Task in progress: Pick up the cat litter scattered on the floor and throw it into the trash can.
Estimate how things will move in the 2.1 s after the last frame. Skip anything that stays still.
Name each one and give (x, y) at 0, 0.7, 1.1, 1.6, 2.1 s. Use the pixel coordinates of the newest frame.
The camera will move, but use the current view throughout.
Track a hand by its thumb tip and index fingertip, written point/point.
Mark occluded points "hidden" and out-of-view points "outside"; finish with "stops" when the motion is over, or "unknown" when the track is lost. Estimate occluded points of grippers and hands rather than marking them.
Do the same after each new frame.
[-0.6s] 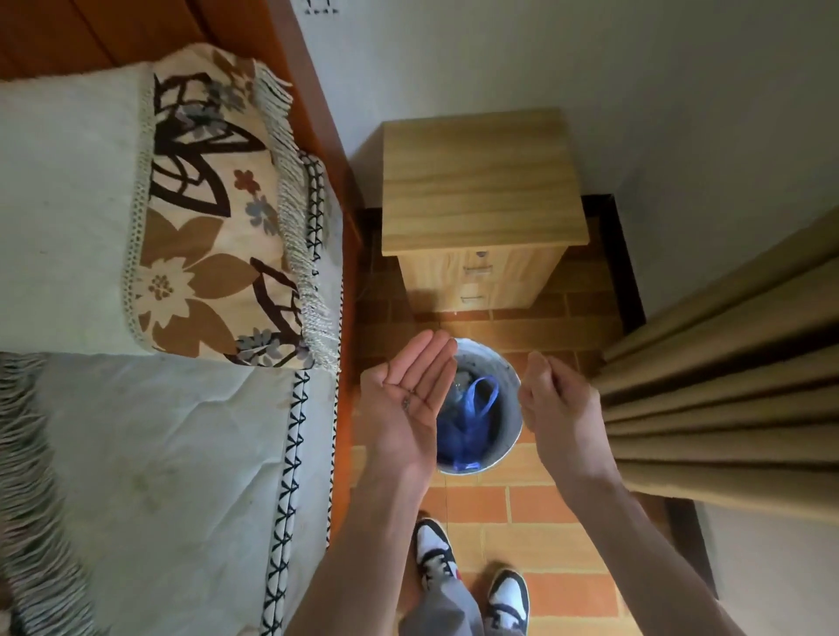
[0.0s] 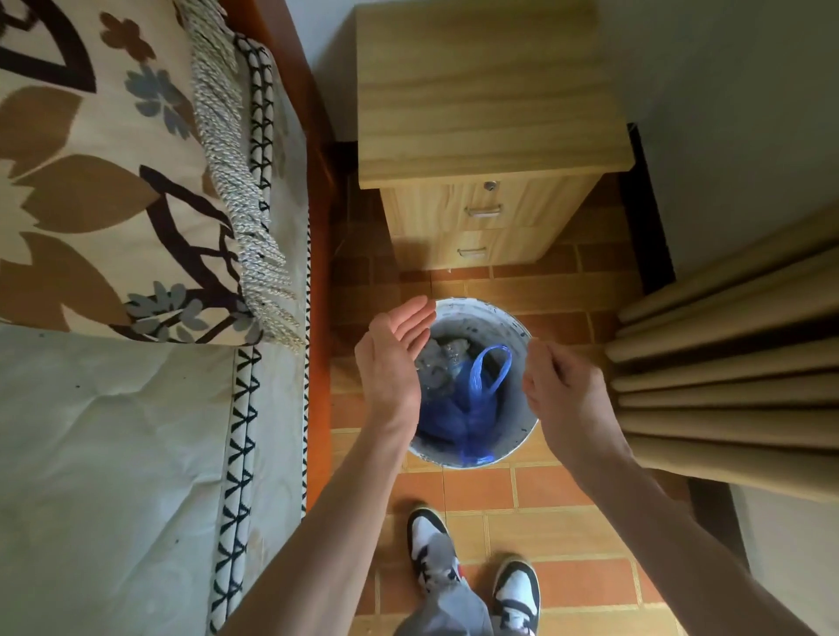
left hand: (382, 325)/(423, 303) (421, 315)/(436, 294) (456, 346)/(453, 310) (428, 353)/(421, 320) (422, 356)/(414, 322)
right hand: (536, 350)/(541, 391) (540, 348)/(550, 385) (549, 328)/(558, 370) (505, 313)/(516, 333) (504, 337)/(513, 356)

